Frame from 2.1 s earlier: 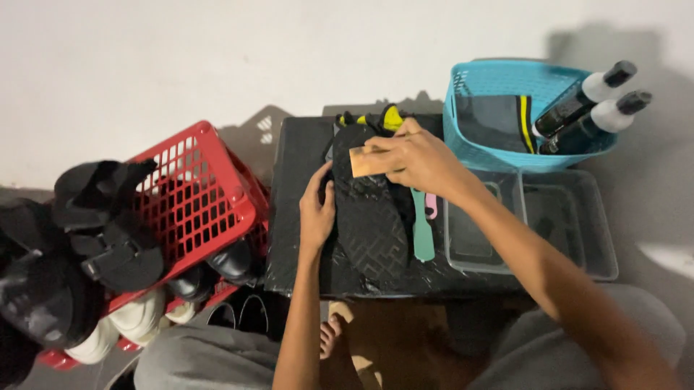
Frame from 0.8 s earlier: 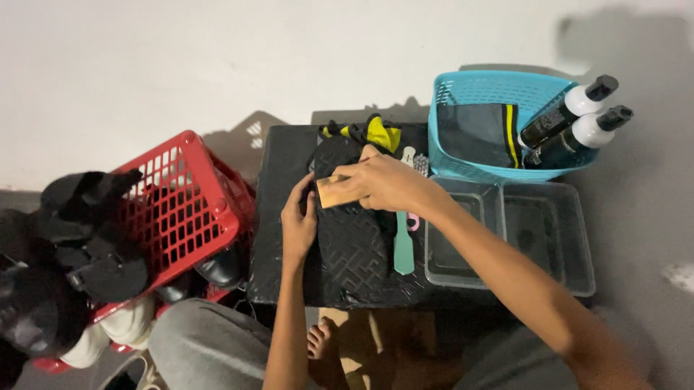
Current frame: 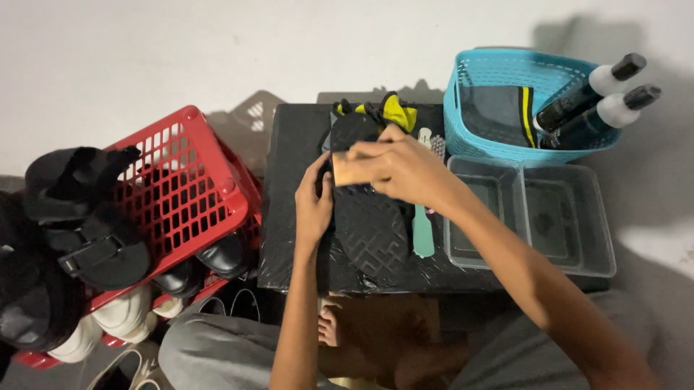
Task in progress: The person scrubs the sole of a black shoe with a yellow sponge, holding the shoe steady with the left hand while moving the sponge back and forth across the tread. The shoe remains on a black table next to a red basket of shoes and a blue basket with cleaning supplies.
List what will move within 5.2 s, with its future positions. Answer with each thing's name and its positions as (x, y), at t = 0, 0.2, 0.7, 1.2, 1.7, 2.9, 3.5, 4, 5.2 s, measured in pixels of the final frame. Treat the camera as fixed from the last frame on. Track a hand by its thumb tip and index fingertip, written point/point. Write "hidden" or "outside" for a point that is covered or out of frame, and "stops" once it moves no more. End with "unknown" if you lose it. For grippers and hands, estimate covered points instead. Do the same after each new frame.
tan wooden scrub brush: (357, 168) (357, 170) (354, 158) (356, 157) (351, 172) (360, 186) (359, 166) (358, 162) (366, 157)
right hand: (364, 172)/(358, 167) (362, 169)/(358, 168) (363, 178)/(355, 167) (372, 172)/(342, 170) (377, 179)/(345, 171) (379, 197)/(350, 177) (371, 178)/(357, 167) (372, 164)/(358, 152) (381, 171)/(377, 173)

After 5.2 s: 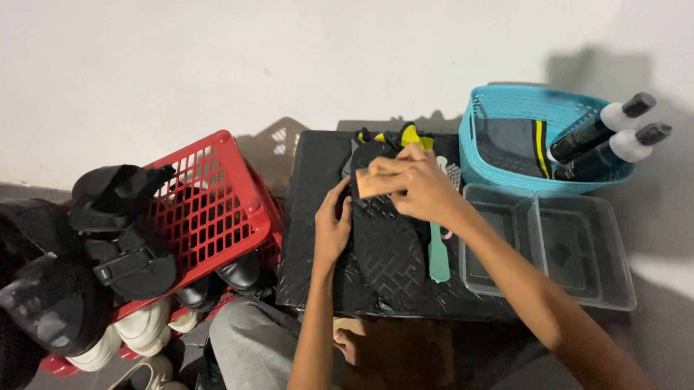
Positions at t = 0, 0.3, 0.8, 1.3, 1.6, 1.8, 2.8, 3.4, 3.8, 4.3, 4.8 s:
tan wooden scrub brush: (381, 180) (373, 185) (373, 183) (375, 179) (372, 188) (383, 183) (401, 173) (413, 173) (412, 170) (410, 169) (415, 175)
right hand: (395, 194)/(390, 195) (385, 197)/(381, 195) (380, 199)/(376, 190) (376, 202)/(374, 185) (376, 205)/(369, 190) (389, 201)/(380, 189) (409, 191)/(394, 180) (420, 188)/(405, 180) (421, 186)/(405, 174) (421, 183)/(403, 170) (426, 188)/(403, 170)

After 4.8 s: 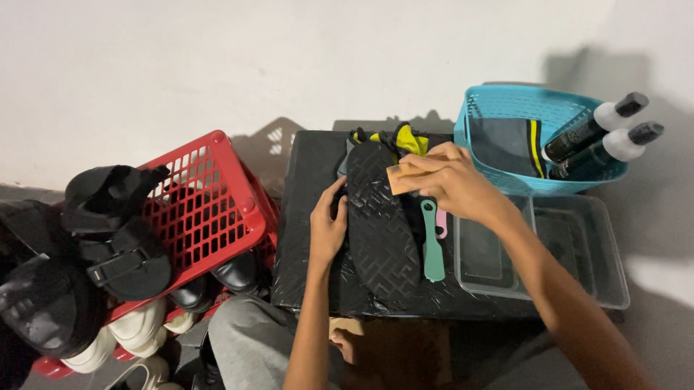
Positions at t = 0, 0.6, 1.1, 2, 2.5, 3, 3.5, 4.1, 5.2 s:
tan wooden scrub brush: (411, 177) (401, 172) (398, 184) (393, 175) (393, 186) (394, 173) (389, 183) (382, 184) (378, 177)
right hand: (422, 190)/(399, 172) (411, 180)/(388, 177) (403, 188)/(384, 178) (399, 193)/(379, 184) (406, 194)/(385, 194) (394, 194)/(379, 191) (389, 201)/(380, 189) (370, 203)/(368, 182) (357, 194)/(371, 176)

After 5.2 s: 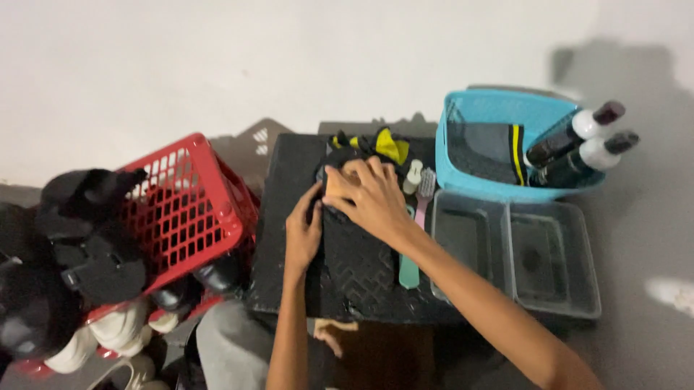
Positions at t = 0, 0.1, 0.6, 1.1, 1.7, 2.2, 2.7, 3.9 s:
tan wooden scrub brush: (346, 186) (347, 188) (347, 196) (340, 187) (340, 180) (333, 202) (342, 205) (348, 184)
right hand: (323, 204)/(340, 185) (322, 204)/(341, 184) (312, 195)/(339, 188) (321, 201)/(336, 179) (321, 192)/(340, 180) (306, 215)/(337, 201) (322, 220)/(341, 208) (321, 198)/(343, 179)

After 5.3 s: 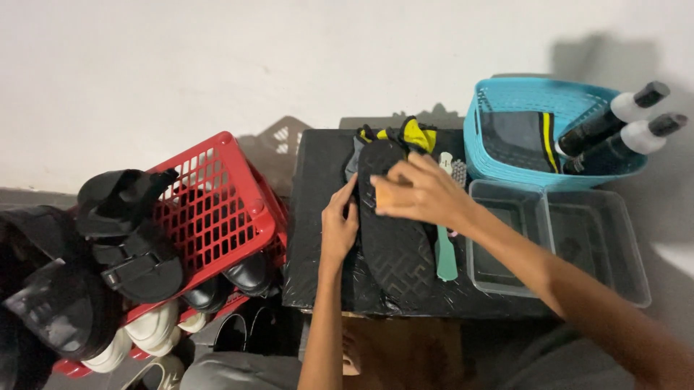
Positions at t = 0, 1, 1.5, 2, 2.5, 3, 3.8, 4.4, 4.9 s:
tan wooden scrub brush: (396, 196) (402, 199) (406, 179) (400, 195) (402, 180) (404, 187) (405, 196) stops
right hand: (373, 214)/(389, 194) (384, 198)/(399, 180) (372, 213)/(400, 200) (396, 210)/(384, 185) (414, 209)/(410, 183) (423, 208)/(405, 188) (418, 217)/(407, 197) (413, 223)/(400, 195) (412, 216)/(401, 193)

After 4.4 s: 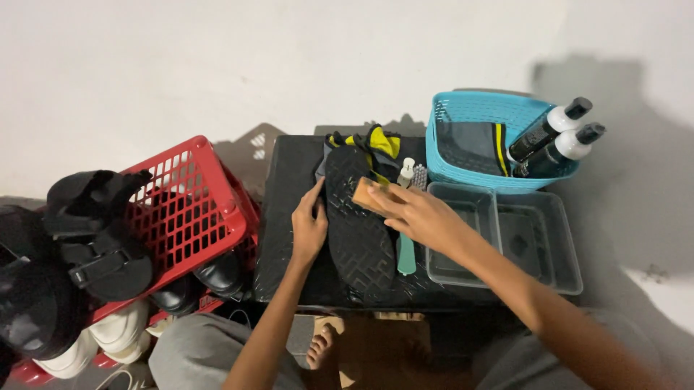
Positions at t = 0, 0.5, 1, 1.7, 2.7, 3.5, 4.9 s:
tan wooden scrub brush: (375, 198) (374, 199) (376, 201) (377, 185) (377, 185) (381, 183) (390, 184)
right hand: (383, 223)/(372, 196) (382, 216)/(373, 194) (378, 213)/(372, 194) (398, 199)/(374, 181) (394, 201)/(377, 190) (397, 199)/(378, 182) (415, 190)/(388, 173)

